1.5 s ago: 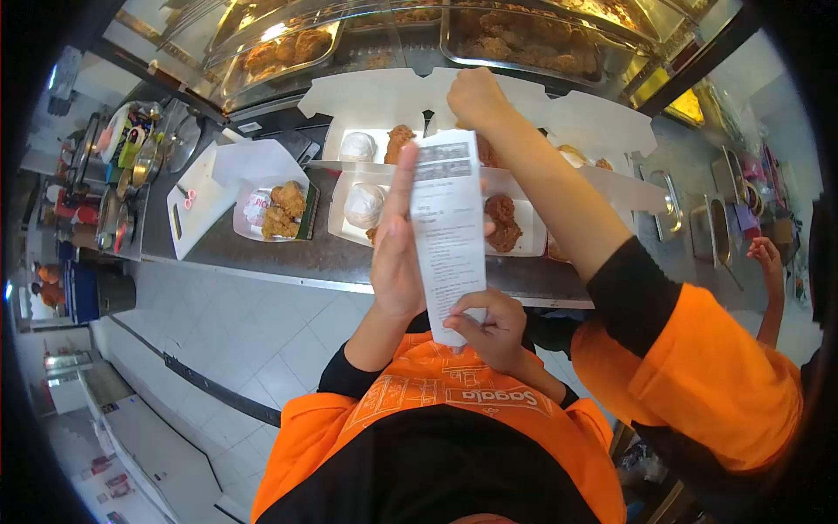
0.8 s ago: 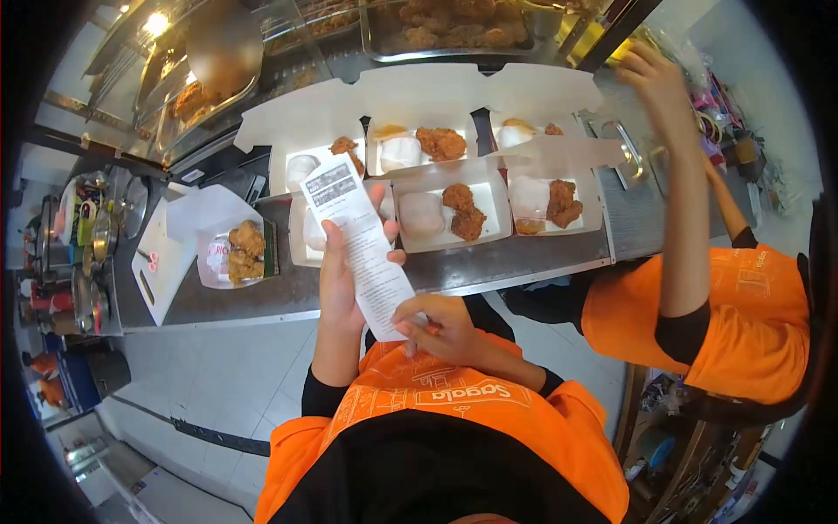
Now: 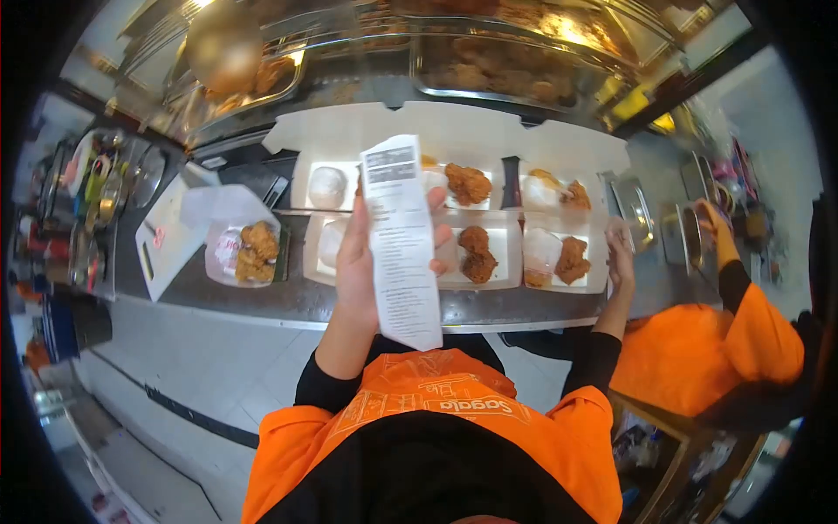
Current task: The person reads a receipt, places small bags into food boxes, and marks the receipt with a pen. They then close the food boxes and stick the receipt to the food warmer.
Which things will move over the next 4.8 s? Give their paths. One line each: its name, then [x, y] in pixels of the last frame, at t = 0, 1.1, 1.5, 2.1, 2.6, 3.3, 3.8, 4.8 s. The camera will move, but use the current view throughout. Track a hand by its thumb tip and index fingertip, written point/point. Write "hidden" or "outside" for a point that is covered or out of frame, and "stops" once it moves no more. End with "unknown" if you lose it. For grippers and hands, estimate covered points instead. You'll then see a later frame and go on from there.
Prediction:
white paper receipt: [401, 242] [443, 239] [337, 226] [281, 240] [229, 250] [241, 232] [247, 223] [316, 203]
red and white chicken meal box: [563, 257] [584, 259] stops
left hand: [345, 200]/[403, 172] [390, 191]/[462, 174] [276, 197]/[317, 154] [232, 210]/[269, 172] [191, 224]/[234, 192] [208, 207]/[229, 180] [214, 197]/[235, 171] [284, 179]/[340, 164]
right hand: [611, 232]/[612, 223] [620, 232]/[622, 228] [635, 256]/[637, 252] [361, 379]/[328, 361] [285, 366]/[261, 345] [296, 353]/[289, 349] [301, 356]/[299, 346] [331, 365]/[311, 336]

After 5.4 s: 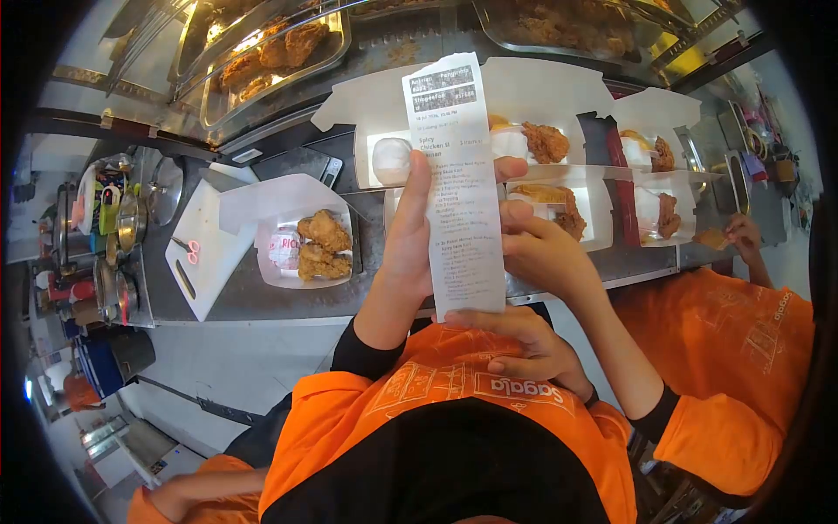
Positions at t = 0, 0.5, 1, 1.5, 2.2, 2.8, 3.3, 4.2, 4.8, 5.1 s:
white paper receipt: [458, 187] [440, 185] [434, 184] [439, 185] [521, 167] [643, 163] [619, 125] [647, 145] [649, 155] [669, 187]
red and white chicken meal box: [655, 212] [655, 212] [655, 212] [655, 212] [655, 212] [655, 212] [663, 213] [672, 218] [699, 216] [703, 211]
red and white chicken meal box: [646, 151] [646, 151] [646, 151] [646, 151] [646, 151] [646, 151] [646, 151] [675, 162] [697, 164] [697, 164]
left hand: [392, 151]/[481, 124] [373, 148]/[459, 117] [348, 150]/[460, 118] [353, 160]/[456, 121] [449, 133]/[551, 119] [618, 124]/[673, 139] [615, 88]/[650, 94] [650, 123]/[667, 114] [651, 137]/[669, 125] [699, 193]/[693, 184]
right hand: [489, 371]/[454, 316] [468, 371]/[434, 315] [461, 373]/[425, 318] [463, 370]/[428, 313] [524, 357]/[495, 304] [647, 320]/[624, 276] [700, 225]/[703, 218] [708, 190]/[708, 186] [727, 213]/[731, 212] [697, 238]/[699, 227]

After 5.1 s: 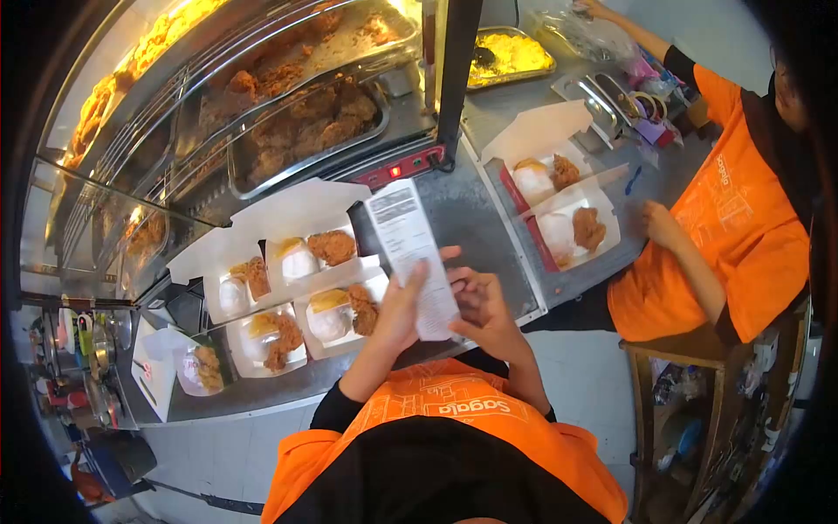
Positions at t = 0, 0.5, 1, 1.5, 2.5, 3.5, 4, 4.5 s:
white paper receipt: [415, 259] [428, 311] [494, 279] [487, 269] stops
left hand: [421, 262]/[440, 244] [416, 277]/[432, 266] [468, 336]/[475, 305] [471, 343]/[479, 314] [468, 345]/[474, 314] [473, 343]/[474, 316] [479, 310]/[479, 294] [478, 334]/[475, 309]
right hand: [462, 305]/[473, 287] [446, 355]/[447, 342] [492, 305]/[501, 283] [496, 303]/[504, 283] [338, 370]/[320, 344] [354, 234]/[354, 187] [396, 283]/[389, 277] [498, 155]/[470, 150]

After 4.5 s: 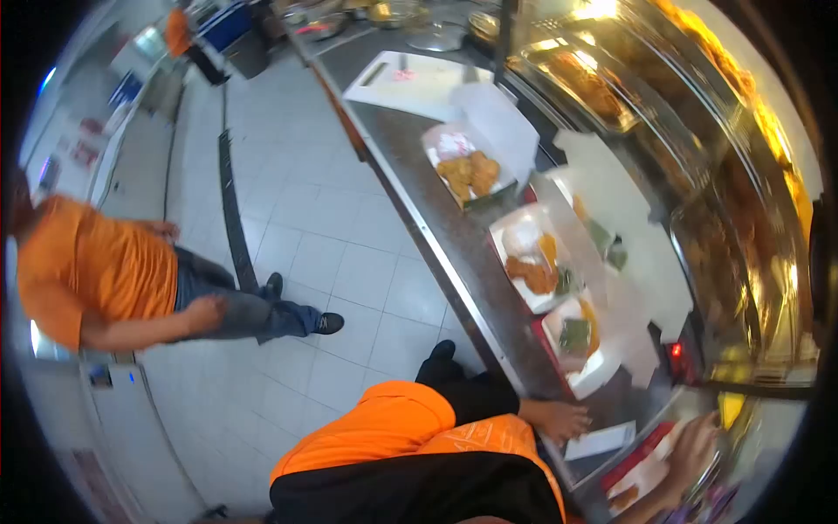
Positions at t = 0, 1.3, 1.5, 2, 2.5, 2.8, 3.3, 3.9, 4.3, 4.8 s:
blue pen: [647, 518] [647, 518] [647, 518] [647, 518] [643, 517] [628, 502] [583, 458] [613, 431] [614, 436] [610, 422]
left hand: [558, 450]/[578, 441] [575, 449]/[594, 436] [580, 453]/[597, 439] [580, 458]/[593, 452] [580, 455]/[591, 451] [579, 454]/[595, 446] [580, 451]/[594, 442] [620, 429]/[620, 427] [618, 435]/[618, 434] [619, 421]/[616, 418]
right hand: [700, 432]/[705, 416] outside outside [612, 518]/[616, 518] [639, 508]/[641, 510] [588, 513]/[589, 511] [573, 463]/[584, 456] [596, 451]/[609, 449] stops

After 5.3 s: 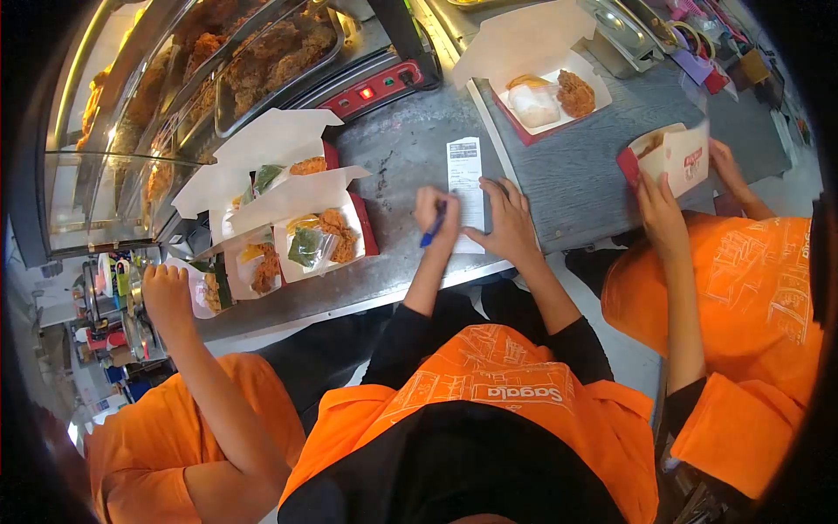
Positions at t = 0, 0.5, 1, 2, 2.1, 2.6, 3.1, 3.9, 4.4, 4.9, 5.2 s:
blue pen: [433, 225] [430, 230] [409, 230] [418, 241] [419, 240] [442, 252] [410, 247] [416, 254] [447, 269] [414, 265] [425, 265]
left hand: [453, 196]/[447, 202] [448, 201]/[442, 209] [426, 197]/[421, 204] [440, 205]/[434, 211] [440, 207]/[434, 214] [456, 212]/[450, 219] [434, 211]/[431, 220] [437, 218]/[433, 228] [461, 226]/[454, 233] [435, 228]/[429, 236] [445, 229]/[438, 237]
right hand: [470, 230]/[486, 183] [470, 230]/[484, 184] [467, 236]/[485, 185] [463, 245]/[484, 187] [463, 246]/[484, 187] [465, 245]/[482, 187] [463, 248]/[482, 188] stops

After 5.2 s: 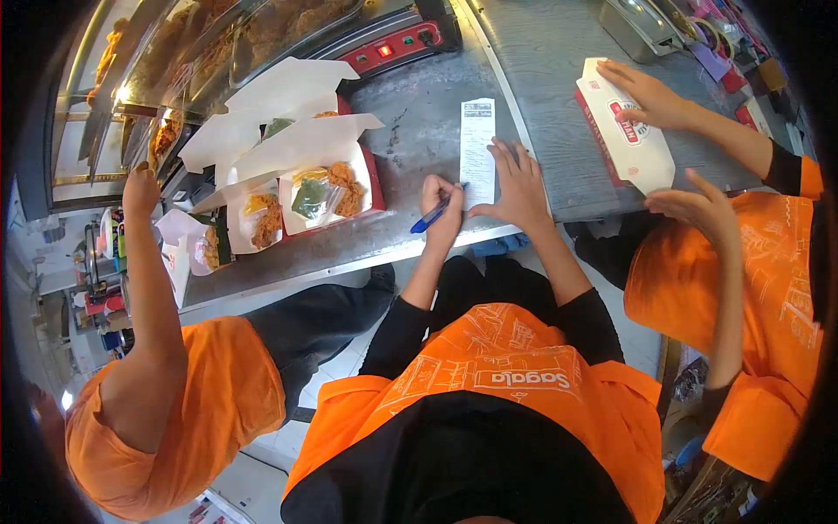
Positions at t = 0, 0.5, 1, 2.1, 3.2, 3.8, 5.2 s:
white paper receipt: [478, 153] [478, 153] [478, 153] [485, 125] [473, 157] [473, 157] [557, 102]
blue pen: [433, 214] [428, 216] [420, 211] [465, 147] hidden hidden hidden
red and white chicken meal box: [330, 193] [330, 193] [330, 193] [320, 193] [413, 168] [412, 169] [421, 169]
left hand: [455, 186]/[447, 194] [454, 192]/[446, 200] [448, 192]/[443, 198] [381, 195]/[362, 179] [339, 143]/[339, 130] [355, 182]/[346, 163] [366, 190]/[350, 171]
right hand: [472, 214]/[496, 146] [471, 214]/[495, 147] [472, 214]/[495, 146] [460, 183]/[453, 149] [430, 98]/[424, 87] [458, 173]/[467, 115] [540, 133]/[550, 113]

